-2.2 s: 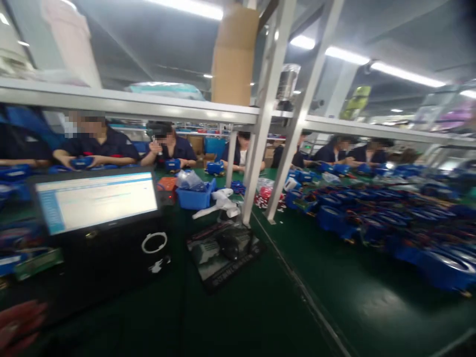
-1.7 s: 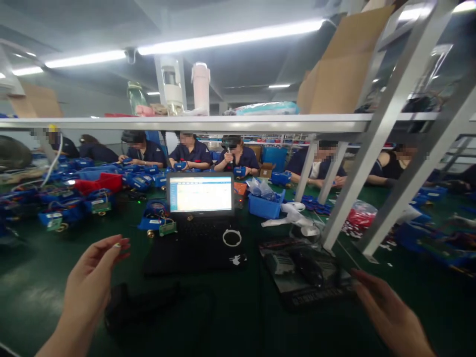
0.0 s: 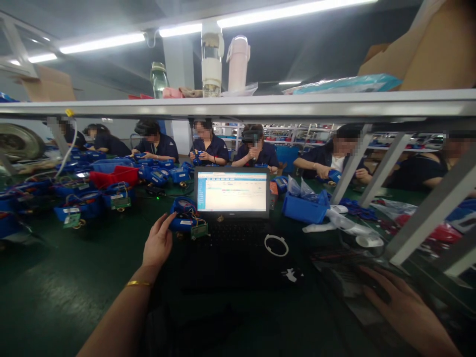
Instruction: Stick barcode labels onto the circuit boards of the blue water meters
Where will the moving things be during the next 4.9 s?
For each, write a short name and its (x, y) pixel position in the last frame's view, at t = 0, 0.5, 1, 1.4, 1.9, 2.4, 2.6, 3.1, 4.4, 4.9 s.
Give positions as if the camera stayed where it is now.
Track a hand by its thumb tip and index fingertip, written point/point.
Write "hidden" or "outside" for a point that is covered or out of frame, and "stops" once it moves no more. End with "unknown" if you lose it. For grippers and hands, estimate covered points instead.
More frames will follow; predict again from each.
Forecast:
blue water meter with green circuit board: (185, 218) (185, 222) (182, 217) (180, 216) (176, 214) (178, 214) (180, 213) (178, 215) stops
black handheld barcode scanner: (171, 329) (171, 329) (184, 254) (187, 248) hidden hidden hidden hidden hidden hidden
black computer mouse: hidden (364, 289) (364, 289) (364, 289) (364, 289) (373, 277) (374, 278) (372, 278) hidden hidden
left hand: (168, 229)/(173, 214) (166, 234)/(173, 216) (164, 234)/(171, 215) (164, 232)/(169, 214) (162, 226)/(161, 215) (168, 222)/(158, 212) (173, 222)/(158, 212) (191, 233)/(184, 237) (194, 233)/(189, 235) (194, 233)/(188, 235)

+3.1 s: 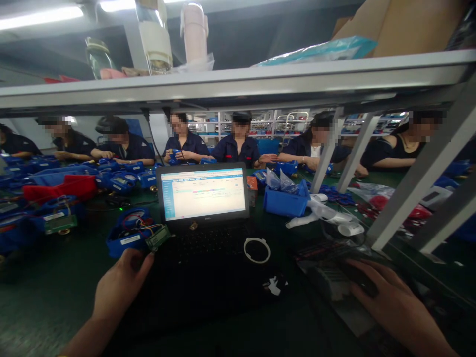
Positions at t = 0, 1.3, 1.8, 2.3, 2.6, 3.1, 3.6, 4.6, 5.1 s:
left hand: (149, 255)/(140, 262) (155, 254)/(150, 256) stops

